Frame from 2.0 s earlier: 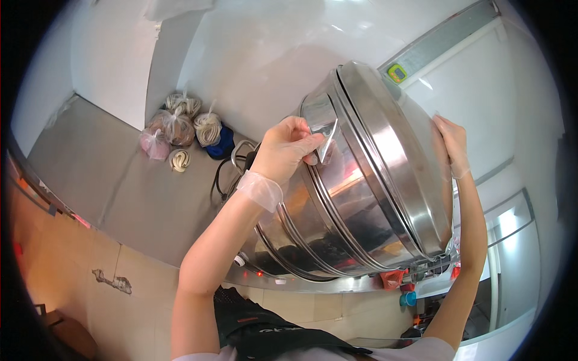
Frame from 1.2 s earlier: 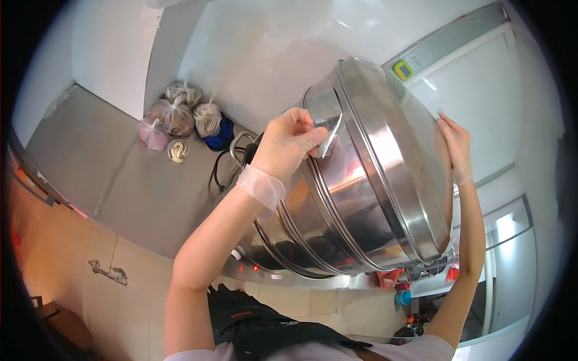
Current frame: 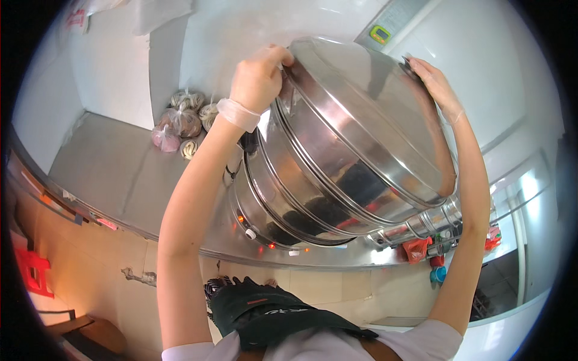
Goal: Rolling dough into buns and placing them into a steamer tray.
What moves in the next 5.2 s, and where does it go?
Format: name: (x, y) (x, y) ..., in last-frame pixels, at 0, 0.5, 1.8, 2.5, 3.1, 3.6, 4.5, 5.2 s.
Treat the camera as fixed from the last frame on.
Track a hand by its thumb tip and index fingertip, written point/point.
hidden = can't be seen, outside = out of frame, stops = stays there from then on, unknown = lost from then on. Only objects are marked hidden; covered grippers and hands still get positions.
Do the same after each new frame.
large domed steel steamer lid: (372, 116) (399, 126) (392, 131) (401, 128) (388, 125) (386, 124) (395, 123) (396, 144)
left hand: (273, 69)/(288, 62) (248, 41)/(251, 50) (228, 16)/(230, 24) (271, 30)/(273, 35) (279, 34)/(278, 43) (283, 43)/(274, 53) (257, 26)/(256, 33) (288, 286)/(283, 282)
right hand: (416, 64)/(410, 64) (441, 151)/(433, 153) (422, 158)/(420, 153) (426, 149)/(419, 146) (437, 157)/(429, 149) (438, 156)/(430, 150) (435, 153)/(429, 145) (338, 243)/(341, 241)

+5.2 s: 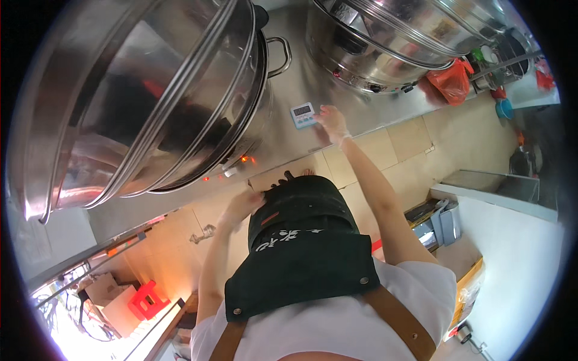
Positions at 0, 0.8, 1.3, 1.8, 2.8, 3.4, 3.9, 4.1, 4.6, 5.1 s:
left hand: (259, 204)/(256, 199) (300, 134)/(289, 111) (300, 132)/(289, 110) (300, 132)/(289, 109) (300, 132)/(290, 110) (300, 132)/(289, 111) (300, 131)/(289, 111) (300, 132)/(289, 111) (300, 134)/(289, 110) (270, 184)/(268, 179)
right hand: (314, 116)/(322, 109) (302, 122)/(312, 112) (300, 120)/(312, 112) (300, 120)/(312, 112) (300, 120)/(312, 112) (300, 121)/(312, 112) (300, 120)/(312, 112) (300, 121)/(312, 112) (309, 121)/(311, 114) (346, 135)/(343, 133)

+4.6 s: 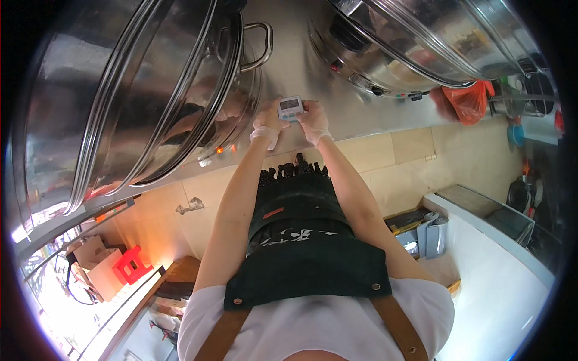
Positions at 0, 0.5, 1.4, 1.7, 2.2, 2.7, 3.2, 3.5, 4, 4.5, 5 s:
left hand: (288, 126)/(279, 99) (249, 175)/(248, 169) (202, 248)/(204, 246) (197, 253)/(199, 252) (182, 238)/(183, 238) (169, 236)/(171, 235) (153, 224)/(154, 225) (160, 221)/(160, 223) (206, 241)/(206, 238) (305, 295)/(304, 287) outside
right hand: (299, 114)/(303, 106) (336, 136)/(335, 132) (302, 214)/(308, 219) (260, 194)/(267, 198) (248, 230)/(256, 234) (218, 253)/(228, 256) (215, 279)/(216, 280) (218, 293)/(217, 292) (228, 304)/(226, 301) (228, 311)/(226, 309) (257, 329)/(254, 325)

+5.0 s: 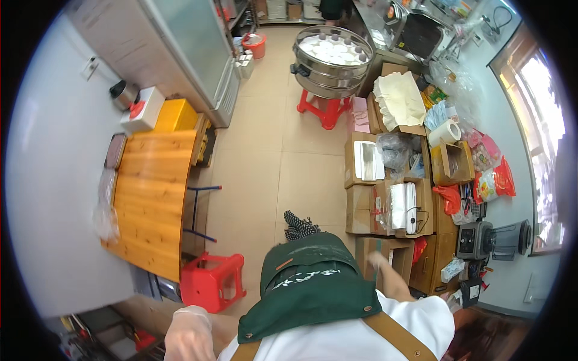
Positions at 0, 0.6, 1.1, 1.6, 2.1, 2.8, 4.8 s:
round purple dough ball: hidden hidden hidden hidden (370, 3) (370, 3) (360, 64)
round purple dough ball: hidden hidden hidden hidden (370, 5) (370, 5) (321, 35)
left hand: outside (136, 39)/(133, 42) (243, 54)/(242, 56) (224, 61)/(222, 64) (299, 11)/(299, 14) (367, 8)/(370, 6) (355, 63)/(362, 65)
right hand: (366, 258)/(368, 261) (309, 135)/(314, 140) (305, 73)/(304, 80) (301, 22)/(302, 25) (325, 26)/(324, 28) (377, 24)/(383, 26) (323, 34)/(318, 41)

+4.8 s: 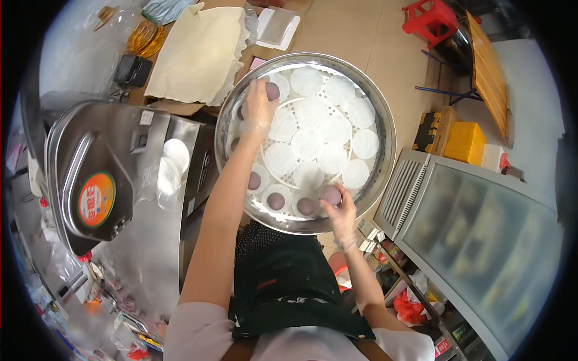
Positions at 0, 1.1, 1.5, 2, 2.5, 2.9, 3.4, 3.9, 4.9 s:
round purple dough ball: (331, 195) (304, 80) hidden hidden hidden hidden hidden hidden hidden
lumpy purple dough piece: (119, 289) (119, 289) (119, 289) (119, 283) (143, 280) (152, 276) (152, 276) (151, 273) (154, 278)
left hand: (275, 104)/(267, 85) (224, 270)/(208, 259) (187, 284)/(172, 282) (125, 276)/(118, 282) (153, 271)/(139, 269) (169, 280)/(153, 281) (164, 286)/(156, 283) (158, 267)/(153, 264) (165, 274)/(154, 266)
right hand: (321, 202)/(335, 184) (299, 106)/(309, 84) (165, 248)/(150, 240) (148, 239)/(137, 233) (146, 243)/(137, 237) (145, 262)/(142, 255) (148, 261)/(144, 258) (143, 257)/(144, 254) (149, 259)/(146, 255)

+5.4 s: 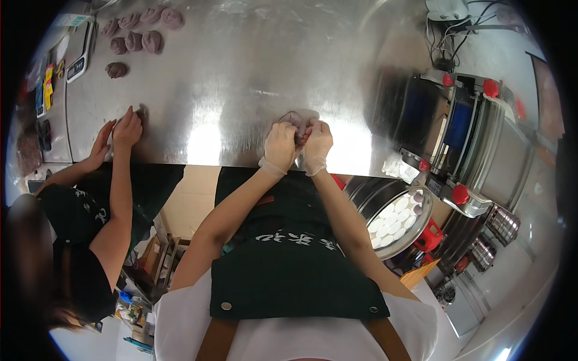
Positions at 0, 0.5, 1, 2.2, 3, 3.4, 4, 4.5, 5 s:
lumpy purple dough piece: (298, 129) (288, 124) (288, 120) (305, 118) (310, 133) (300, 132) (285, 130) (282, 127) (295, 123)
left hand: (299, 144)/(299, 129) (293, 134)/(291, 122) (294, 131)/(293, 121) (300, 125)/(302, 112) (295, 135)/(308, 122) (291, 134)/(301, 114) (298, 140)/(291, 127) (295, 133)/(292, 122) (300, 132)/(301, 120)
right hand: (315, 119)/(309, 120) (286, 89)/(295, 98) (295, 93)/(302, 106) (314, 99)/(317, 102) (323, 118)/(318, 117) (308, 113)/(312, 111) (293, 109)/(296, 108) (285, 99)/(295, 108) (300, 93)/(306, 106)

